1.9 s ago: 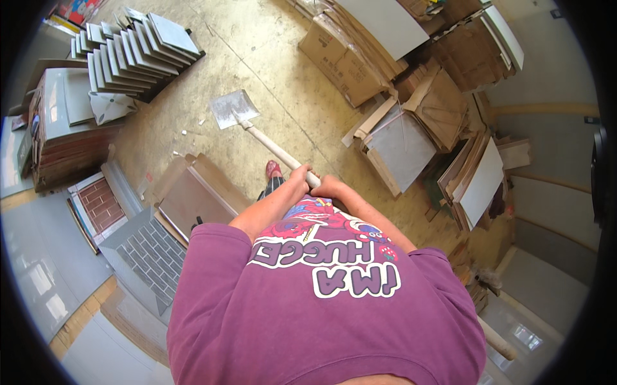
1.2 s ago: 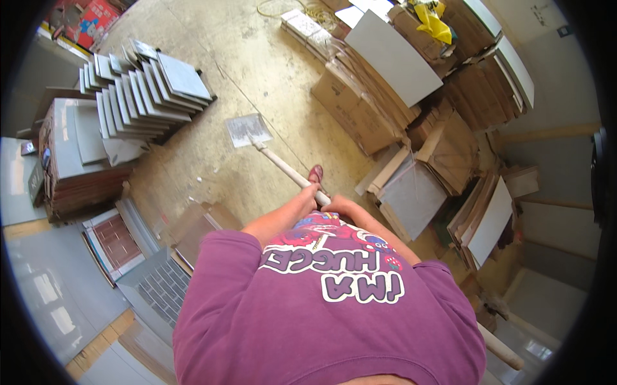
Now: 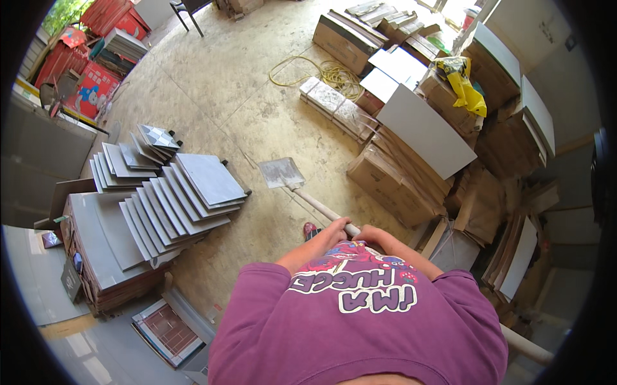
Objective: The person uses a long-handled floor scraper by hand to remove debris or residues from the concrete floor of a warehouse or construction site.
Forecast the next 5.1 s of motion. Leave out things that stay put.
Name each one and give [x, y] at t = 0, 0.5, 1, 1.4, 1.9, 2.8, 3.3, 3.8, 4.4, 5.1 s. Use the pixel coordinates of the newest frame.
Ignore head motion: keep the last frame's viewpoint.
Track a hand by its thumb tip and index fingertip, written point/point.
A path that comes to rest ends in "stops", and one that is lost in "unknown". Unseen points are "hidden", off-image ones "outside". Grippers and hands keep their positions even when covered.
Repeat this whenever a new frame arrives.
metal shovel with long wooden handle: [326, 212] [316, 177] [305, 150] [285, 133] [263, 113] [251, 76] [232, 65] [212, 59] [206, 40] [188, 36]
left hand: [351, 221]/[355, 226] [339, 186]/[344, 191] [326, 153]/[328, 155] [302, 136]/[308, 139] [279, 115]/[282, 119] [264, 75]/[267, 79] [244, 63]/[248, 66] [225, 56]/[228, 57] [217, 40]/[219, 39] [197, 35]/[199, 34]
right hand: [353, 244]/[357, 236] [338, 202]/[343, 198] [329, 168]/[332, 161] [302, 146]/[309, 143] [273, 125]/[284, 125] [262, 82]/[269, 84] [239, 65]/[247, 66] [221, 55]/[229, 56] [217, 32]/[222, 33] [197, 25]/[198, 26]

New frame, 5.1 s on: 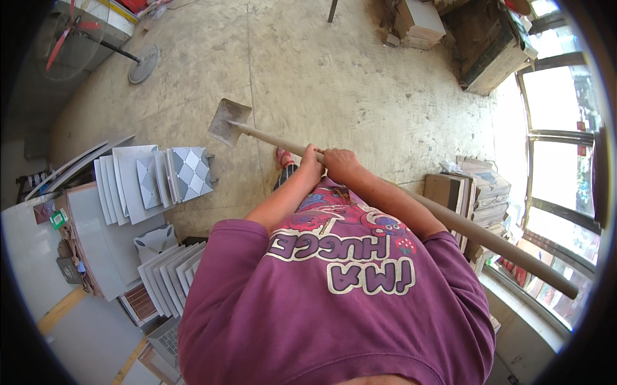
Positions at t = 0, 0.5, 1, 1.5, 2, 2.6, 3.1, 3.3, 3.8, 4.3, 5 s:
metal shovel with long wooden handle: [299, 150] [258, 98] [249, 76] [248, 54] [248, 41] [254, 43] [255, 41] [254, 41] [241, 36] [229, 29] [222, 15]
left hand: [314, 147]/[319, 150] [270, 90]/[272, 93] [272, 78]/[276, 80] [272, 62]/[275, 64] [281, 45]/[282, 48] [285, 50]/[286, 53] [283, 49]/[285, 52] [282, 49]/[284, 52] [264, 41]/[265, 44] [250, 34]/[252, 36] [244, 23]/[246, 25]
right hand: [328, 167]/[328, 158] [267, 98]/[278, 95] [295, 61]/[299, 54] [326, 41]/[334, 40] [305, 37]/[315, 38] [294, 42]/[304, 41] [286, 40]/[296, 40] [283, 40]/[292, 40] [264, 38]/[271, 38] [245, 31]/[252, 33] [238, 13]/[246, 14]

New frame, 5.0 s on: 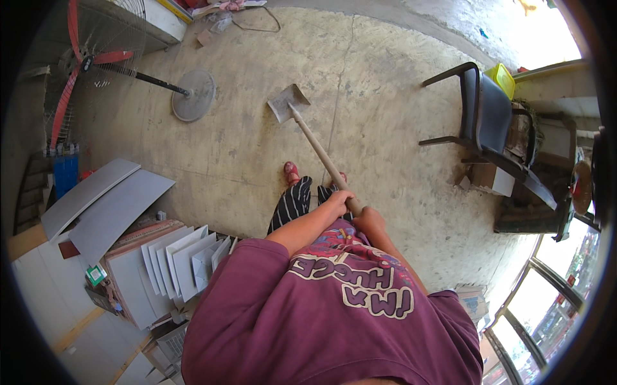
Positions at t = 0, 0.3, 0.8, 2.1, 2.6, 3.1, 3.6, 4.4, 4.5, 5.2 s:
metal shovel with long wooden handle: [331, 169] [322, 151] [301, 117] [299, 28] [286, 22] [275, 32] [258, 10] [267, 19] [267, 17] outside
left hand: [353, 196]/[352, 193] [341, 179]/[343, 177] [318, 146]/[319, 148] [308, 48]/[307, 51] [301, 42]/[302, 46] [299, 55]/[300, 60] [278, 23]/[279, 26] [297, 33]/[299, 37] [298, 29]/[299, 33] outside
right hand: [358, 219]/[364, 217] [342, 200]/[350, 199] [309, 164]/[318, 164] [297, 54]/[304, 59] [289, 46]/[299, 48] [285, 39]/[297, 42] [274, 18]/[283, 18] [304, 7]/[312, 11] [304, 5]/[312, 9] outside

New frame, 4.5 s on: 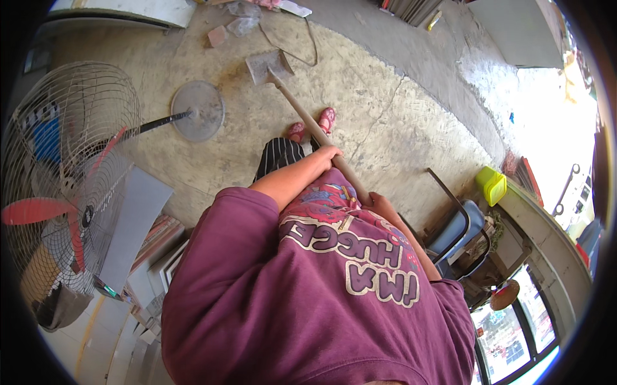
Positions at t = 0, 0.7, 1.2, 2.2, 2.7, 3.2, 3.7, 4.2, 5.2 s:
metal shovel with long wooden handle: [314, 129] [322, 97] [279, 67] [337, 39] outside outside outside outside outside
left hand: [342, 151]/[341, 153] [349, 113]/[345, 116] [308, 78]/[306, 80] [366, 42]/[369, 46] outside/[347, 5] outside outside outside outside
right hand: [364, 207]/[368, 201] [384, 173]/[383, 168] [337, 121]/[331, 123] [351, 75]/[353, 52] outside outside unknown

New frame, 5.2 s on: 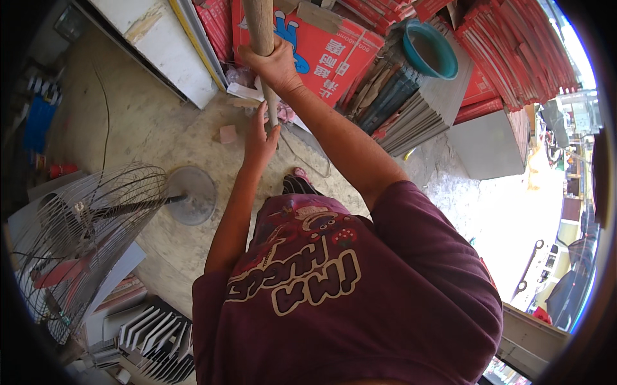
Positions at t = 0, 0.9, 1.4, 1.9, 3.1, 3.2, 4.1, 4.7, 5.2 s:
metal shovel with long wooden handle: [269, 91] [299, 73] [267, 63] [226, 50] [204, 48] [202, 43] [199, 14] [189, 28] [189, 30]
left hand: [278, 126]/[265, 102] [268, 180]/[255, 170] [269, 180]/[255, 173] [266, 189]/[254, 185] [273, 195]/[262, 193] [273, 195]/[262, 193] [272, 197]/[263, 197] [276, 203]/[268, 204] [278, 202]/[270, 204]
right hand: [244, 52]/[252, 51] [296, 31]/[304, 35] [249, 13]/[256, 17] [199, 11]/[207, 15] [173, 5]/[177, 5] [175, 6]/[179, 6] [176, 4]/outside [161, 7]/[168, 3] [172, 7]/[174, 2]

